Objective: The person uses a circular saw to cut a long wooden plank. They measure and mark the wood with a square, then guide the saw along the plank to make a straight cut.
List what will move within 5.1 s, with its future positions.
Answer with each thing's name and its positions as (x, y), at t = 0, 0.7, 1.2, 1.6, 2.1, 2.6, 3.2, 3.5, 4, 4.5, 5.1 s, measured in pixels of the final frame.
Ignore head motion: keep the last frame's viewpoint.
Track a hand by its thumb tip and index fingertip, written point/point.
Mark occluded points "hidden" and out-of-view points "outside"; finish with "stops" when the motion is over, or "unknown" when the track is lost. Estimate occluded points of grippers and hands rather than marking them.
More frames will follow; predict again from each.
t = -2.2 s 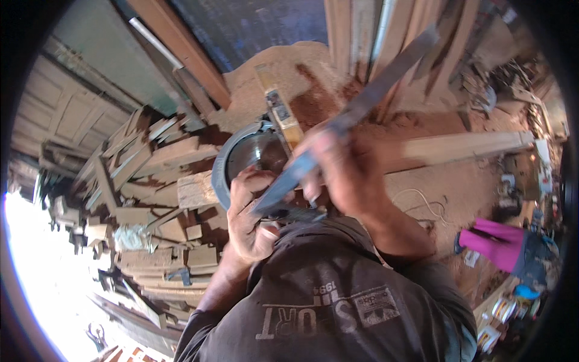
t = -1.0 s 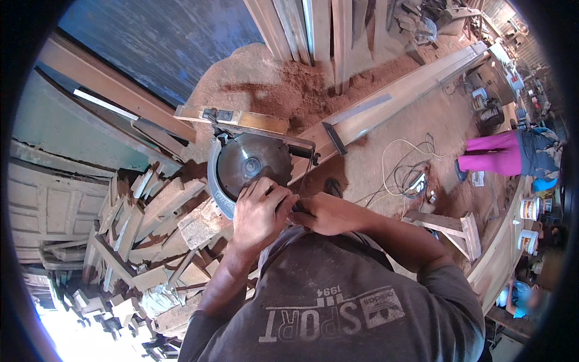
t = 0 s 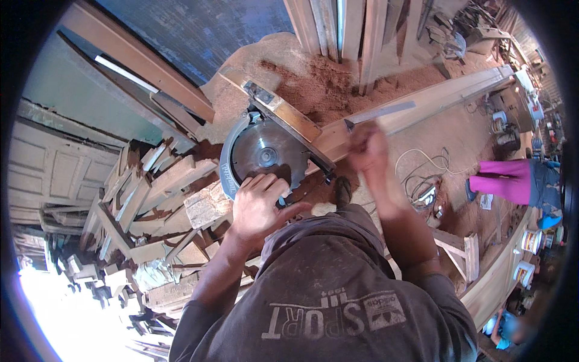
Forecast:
circular saw: (267, 160) (264, 163) (263, 164) (251, 157) (254, 159) (254, 159) (253, 160) stops
metal try square with black handle: (366, 116) (367, 114) (366, 115) (407, 127) (397, 106) (343, 101) (321, 88) (327, 92) (317, 88) (338, 109) (351, 134)
wooden saw guide fence with metal rod: (270, 102) (270, 110) (269, 112) (269, 113) (266, 104) (268, 107) (265, 105) (262, 104) (263, 107) (257, 104) (252, 106)
left hand: (305, 207)/(283, 195) (291, 210)/(276, 208) (291, 209)/(274, 210) (263, 192)/(238, 197) (238, 133)/(218, 146) (242, 140)/(222, 153) (240, 138)/(218, 152) (234, 137)/(219, 151) (231, 131)/(213, 147) (236, 137)/(217, 155) (269, 167)/(247, 183)
right hand: (373, 117)/(371, 133) (344, 124)/(340, 138) (351, 156)/(353, 148) (411, 121)/(394, 116) (391, 97)/(372, 86) (327, 108)/(333, 101) (309, 96)/(316, 89) (311, 106)/(305, 92) (296, 103)/(293, 88) (323, 119)/(325, 110) (334, 147)/(333, 132)

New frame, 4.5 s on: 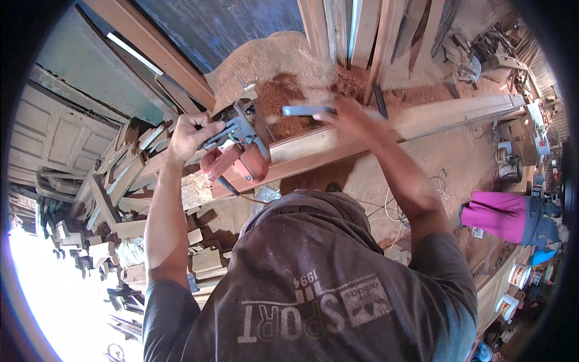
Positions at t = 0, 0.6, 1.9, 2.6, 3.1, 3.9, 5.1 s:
circular saw: (235, 149) (229, 147) (256, 158) (256, 157) (249, 159) (246, 153) (275, 154)
metal try square with black handle: (333, 111) (344, 140) (358, 137) stops
wooden saw guide fence with metal rod: (249, 95) (241, 95) (242, 106) (232, 109) (230, 108) (234, 102) (247, 94)
left hand: (222, 124)/(202, 139) (247, 158)/(223, 170) (304, 176)/(287, 190) (305, 169)/(294, 178) (294, 176)/(283, 185) (288, 173)/(275, 170) (232, 114)/(243, 122)
right hand: (316, 120)/(322, 111) (324, 150)/(326, 135) (316, 143)/(306, 164) (312, 135)/(303, 149) (303, 139)/(295, 150) (306, 144)/(299, 153) (335, 144)/(321, 152)

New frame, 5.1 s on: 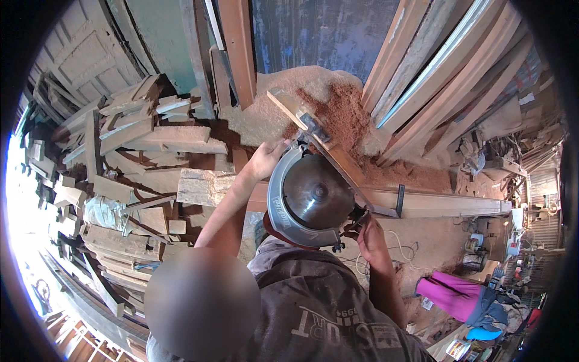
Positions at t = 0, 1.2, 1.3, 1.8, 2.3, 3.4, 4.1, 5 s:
wooden saw guide fence with metal rod: (312, 129) (317, 135) (316, 135) (314, 135) (313, 136) (310, 135) (310, 135) (321, 112)
left hand: (288, 140)/(292, 151) (295, 159)/(304, 156) (297, 167)/(308, 160) (287, 155)/(302, 160) (290, 154)/(306, 163) (280, 152)/(294, 155) (284, 154)/(297, 158) (279, 177)/(275, 155)
right hand: (369, 210)/(352, 210) (340, 216)/(368, 196) (337, 214)/(367, 196) (334, 216)/(365, 197) (331, 216)/(362, 197) (336, 216)/(365, 194) (340, 215)/(364, 194) (325, 97)/(315, 101)

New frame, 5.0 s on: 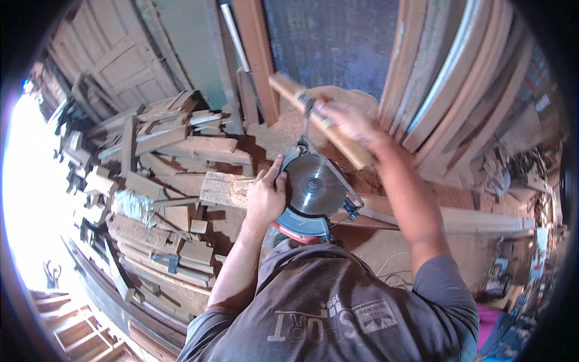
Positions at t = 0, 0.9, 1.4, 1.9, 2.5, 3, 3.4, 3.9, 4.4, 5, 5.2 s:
metal try square with black handle: (380, 216) (380, 216) (385, 220) (392, 250) (381, 344) (403, 320) (418, 306) (461, 303) (480, 284) (517, 260) (521, 254)
wooden saw guide fence with metal rod: (318, 119) (209, 185) (216, 197) (215, 195) (217, 188) (212, 191) hidden hidden hidden hidden hidden
left hand: (283, 174)/(281, 156) (204, 181)/(202, 182) (221, 195)/(210, 194) (227, 191)/(220, 193) (227, 187)/(223, 190) (232, 205)/(226, 207) (291, 265)/(282, 263) (395, 259)/(386, 257) (490, 248)/(486, 246) (513, 220)/(511, 218) (517, 222)/(516, 218)
right hand: (318, 105)/(316, 111) (327, 171)/(325, 151) (374, 233)/(378, 214) (385, 251)/(390, 238) (380, 338)/(386, 335) (406, 322)/(396, 316) (426, 304)/(419, 299) (466, 302)/(464, 298) (485, 281)/(484, 282) (519, 258)/(519, 258) (523, 251)/(525, 250)

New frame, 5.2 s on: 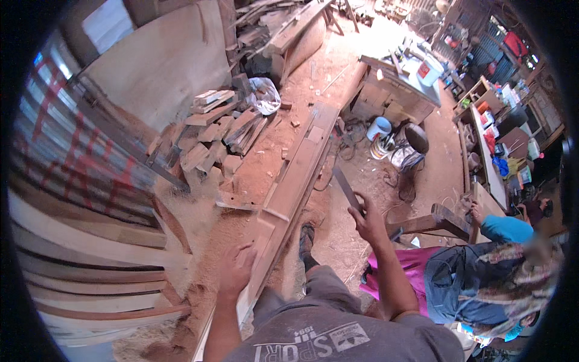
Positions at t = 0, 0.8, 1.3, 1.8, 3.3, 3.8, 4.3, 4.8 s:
metal try square with black handle: (357, 206) (339, 155) (336, 155) (336, 157) (333, 156) (334, 157) (334, 157) (317, 152)
left hand: (253, 253)/(247, 248) (319, 165)/(303, 147) (319, 166)/(303, 150) (321, 170)/(304, 151) (320, 171)/(305, 152) (320, 172)/(306, 154) (320, 169)/(306, 152) (289, 210)/(278, 205)
right hand: (351, 208)/(356, 193) (337, 161)/(329, 148) (334, 162)/(328, 146) (335, 164)/(329, 149) (334, 163)/(327, 149) (334, 164)/(328, 150) (335, 165)/(329, 150) (315, 160)/(313, 148)

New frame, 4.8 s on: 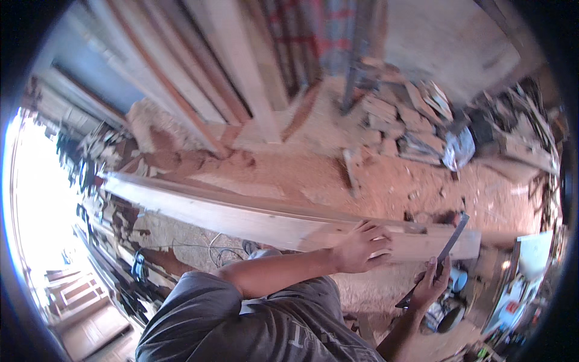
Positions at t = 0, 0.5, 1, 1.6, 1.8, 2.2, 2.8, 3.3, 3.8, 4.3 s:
metal try square with black handle: (441, 260) (189, 186) (101, 162) (96, 147) stops
left hand: (385, 258)/(388, 246) (155, 235)/(153, 239) (100, 230)/(99, 233) (87, 184)/(83, 182) (90, 187)/(86, 184) (89, 184)/(84, 186) (88, 187)/(85, 176) stops
right hand: (434, 261)/(443, 253) (183, 196)/(192, 178) (101, 167)/(99, 156) (97, 149)/(94, 146) stops

